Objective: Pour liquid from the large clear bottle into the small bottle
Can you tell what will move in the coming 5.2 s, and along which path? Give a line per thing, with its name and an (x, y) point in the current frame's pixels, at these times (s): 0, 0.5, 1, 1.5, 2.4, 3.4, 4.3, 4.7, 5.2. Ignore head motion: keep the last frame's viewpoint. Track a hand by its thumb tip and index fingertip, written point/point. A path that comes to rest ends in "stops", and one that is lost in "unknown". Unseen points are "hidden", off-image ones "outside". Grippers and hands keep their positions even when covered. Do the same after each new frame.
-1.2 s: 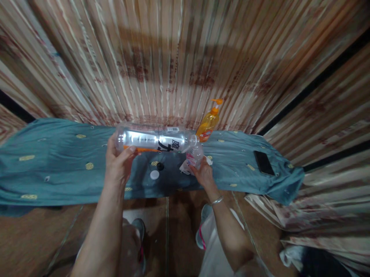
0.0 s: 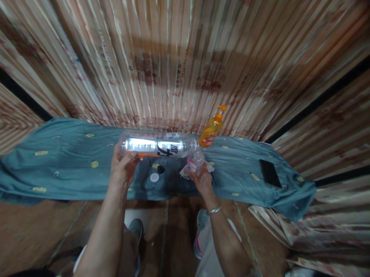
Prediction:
left hand: (139, 152)/(130, 140) (140, 150)/(130, 136) (138, 150)/(127, 133) (138, 150)/(132, 138) (135, 151)/(125, 136) (134, 151)/(122, 133) stops

